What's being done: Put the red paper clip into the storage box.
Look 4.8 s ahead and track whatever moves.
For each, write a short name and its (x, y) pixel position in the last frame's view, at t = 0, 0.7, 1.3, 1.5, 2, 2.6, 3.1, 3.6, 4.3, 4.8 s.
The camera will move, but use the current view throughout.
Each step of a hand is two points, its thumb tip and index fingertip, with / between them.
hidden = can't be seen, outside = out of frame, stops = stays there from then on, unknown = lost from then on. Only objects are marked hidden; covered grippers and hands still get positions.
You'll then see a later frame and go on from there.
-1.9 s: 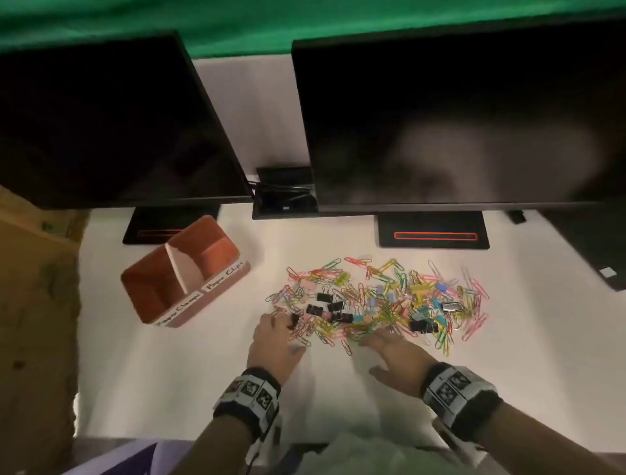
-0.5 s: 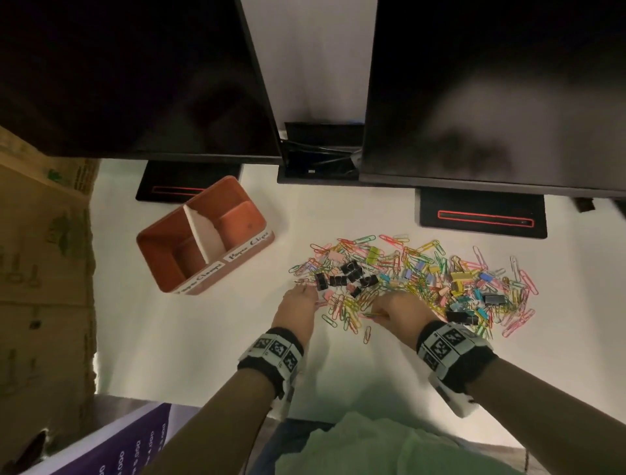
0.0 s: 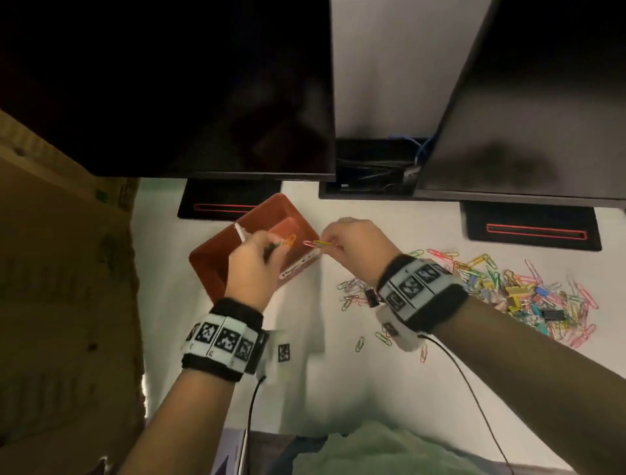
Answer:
orange-yellow paper clip: (291, 240) (283, 228) (283, 228) (283, 228) (283, 228) (283, 228) hidden hidden hidden hidden
pink and yellow paper clips: (317, 243) (288, 244) (288, 244) (288, 244) (288, 244) hidden hidden hidden hidden hidden
pink paper clip: hidden hidden hidden hidden (359, 293) (306, 244) hidden hidden hidden hidden
red paper clip: hidden hidden hidden hidden hidden hidden hidden (372, 269) (387, 273) (392, 253)
left hand: (286, 245)/(285, 247) (310, 309)/(308, 280) (354, 304)/(354, 305) (359, 302)/(358, 305) (355, 294)/(355, 290) (294, 247)/(294, 239) (311, 256)/(311, 246) (345, 299)/(348, 292) (363, 295)/(365, 298) (355, 288)/(358, 287)
right hand: (320, 244)/(321, 243) (387, 249)/(383, 240) (409, 283)/(399, 266) (405, 279)/(394, 268) (408, 280)/(404, 278) (327, 237)/(323, 232) (344, 231)/(340, 222) (381, 281)/(371, 263) (389, 278)/(389, 273) (392, 261)/(391, 252)

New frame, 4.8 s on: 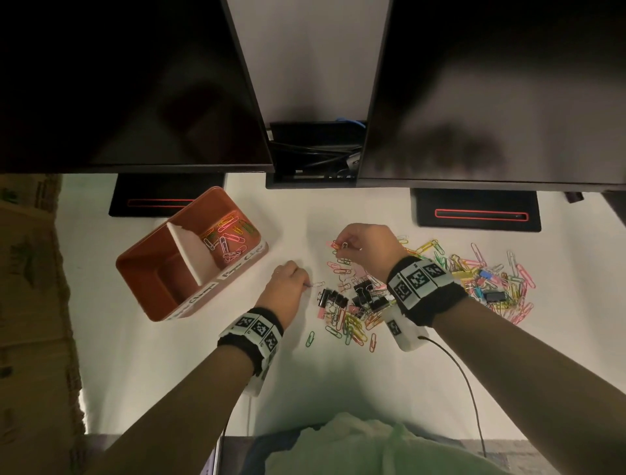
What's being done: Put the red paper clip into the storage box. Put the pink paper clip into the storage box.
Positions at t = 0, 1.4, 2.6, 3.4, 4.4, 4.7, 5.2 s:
black binder clip: (325, 298) (319, 289) (279, 274) stops
pinkish-red paper clip: hidden hidden hidden hidden hidden (388, 241) (371, 254)
left hand: (303, 282)/(308, 280) (324, 300)/(327, 281) (328, 290)/(330, 291) (314, 342)/(312, 339) (304, 319)/(306, 319) (324, 275)/(324, 275) (327, 263)/(329, 254)
right hand: (336, 254)/(336, 244) (363, 296)/(361, 292) (347, 262)/(344, 262) (344, 266)/(344, 257) (360, 252)/(355, 254) (397, 233)/(393, 233) (379, 255)/(375, 250)

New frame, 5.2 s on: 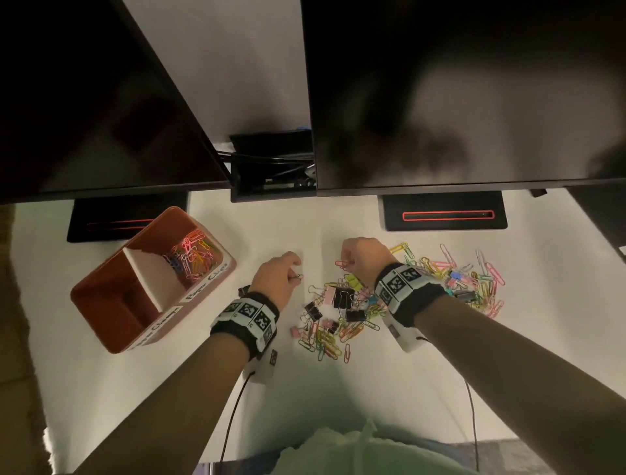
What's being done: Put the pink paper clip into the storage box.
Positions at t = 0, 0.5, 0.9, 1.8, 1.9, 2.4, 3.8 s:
pinkish-red paper clip: (341, 263) (348, 265) (350, 265) (224, 248) (186, 247) hidden hidden
black binder clip: (313, 311) (313, 311) (313, 311) (313, 311) (313, 311) (313, 311) (296, 291)
left hand: (297, 276)/(299, 266) (332, 278)/(332, 277) (329, 281)/(326, 281) (186, 251)/(185, 256) (172, 260)/(171, 262) (265, 290)/(268, 270) (300, 317)/(301, 308)
right hand: (348, 264)/(345, 258) (358, 264)/(352, 262) (358, 261)/(350, 262) (225, 250)/(217, 247) (188, 252)/(182, 245) (315, 272)/(311, 272) (345, 292)/(340, 287)

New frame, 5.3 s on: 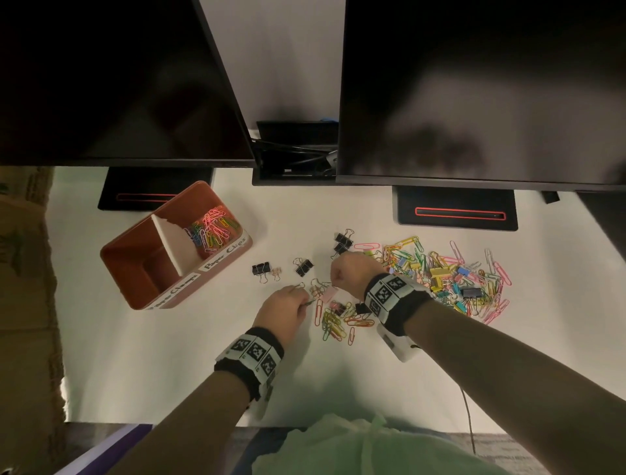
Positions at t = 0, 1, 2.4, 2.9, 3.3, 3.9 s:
black binder clip: (340, 249) (340, 249) (340, 249) (336, 248) (335, 263) (331, 266)
left hand: (303, 303)/(307, 302) (313, 306)/(315, 298) (301, 305)/(306, 292) (297, 306)/(305, 298) (300, 304)/(306, 299) (240, 247)/(244, 245)
right hand: (337, 277)/(335, 283) (368, 236)/(365, 238) (362, 272)/(358, 273) (352, 271)/(340, 254) (351, 268)/(345, 259) (313, 229)/(309, 228)

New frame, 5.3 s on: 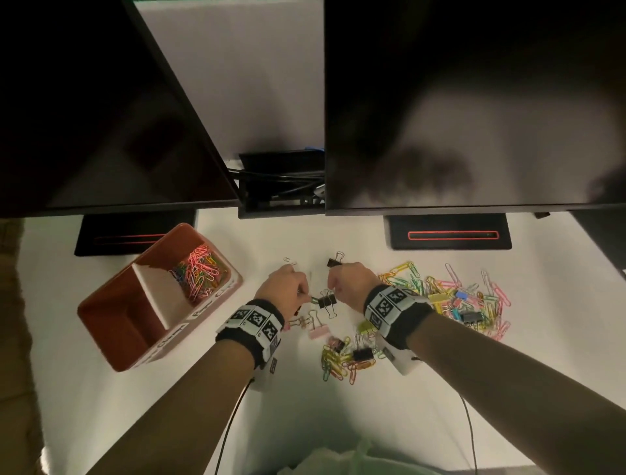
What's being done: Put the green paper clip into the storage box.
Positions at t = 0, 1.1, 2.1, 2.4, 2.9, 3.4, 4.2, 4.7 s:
green paper clip: (314, 301) (313, 297) (317, 294) (317, 295) (193, 255) hidden hidden hidden
black binder clip: (363, 355) (363, 355) (363, 355) (363, 355) (363, 355) (363, 355) (364, 350) (337, 310)
left hand: (310, 295)/(305, 293) (290, 261)/(291, 253) (317, 299)/(317, 294) (316, 296)/(315, 293) (202, 263)/(195, 258) (197, 287)/(199, 273) (331, 342)/(331, 330) (314, 333)/(304, 320)
right hand: (341, 284)/(329, 286) (368, 289)/(359, 283) (362, 291)/(355, 295) (363, 292)/(354, 298) (271, 268)/(269, 272) (224, 278)/(220, 269) (362, 360)/(361, 348) (345, 316)/(336, 294)

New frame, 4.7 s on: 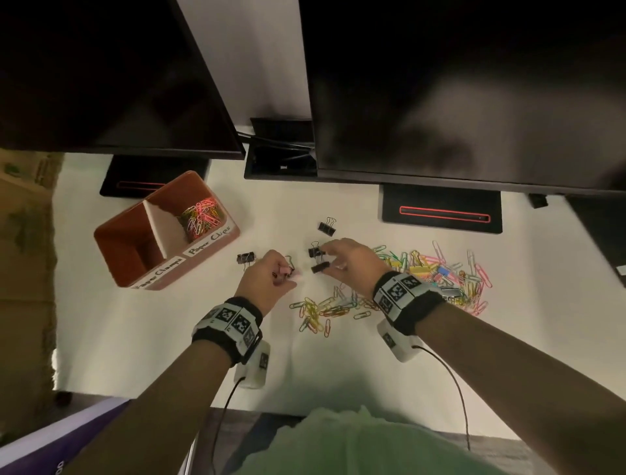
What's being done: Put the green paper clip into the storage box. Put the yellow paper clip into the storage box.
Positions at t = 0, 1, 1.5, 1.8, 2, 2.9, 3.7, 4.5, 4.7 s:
bunch of yellow paper clips: (312, 313) (314, 302) (271, 277) (179, 204) hidden hidden hidden hidden hidden
orange paper clip: hidden hidden (323, 276) (214, 214) (181, 203) hidden hidden hidden hidden
left hand: (295, 284)/(287, 270) (308, 302)/(308, 299) (264, 281)/(268, 277) (178, 212)/(176, 207) (171, 206)/(170, 199) (301, 323)/(293, 312) (307, 305)/(312, 293) (308, 296)/(308, 298) (313, 283)/(320, 274)
right hand: (324, 270)/(320, 251) (329, 302)/(331, 301) (327, 277)/(326, 276) (219, 217)/(220, 214) (182, 207)/(185, 197) (325, 334)/(321, 327) (349, 301)/(341, 288) (347, 276)/(348, 273) (349, 274)/(344, 269)

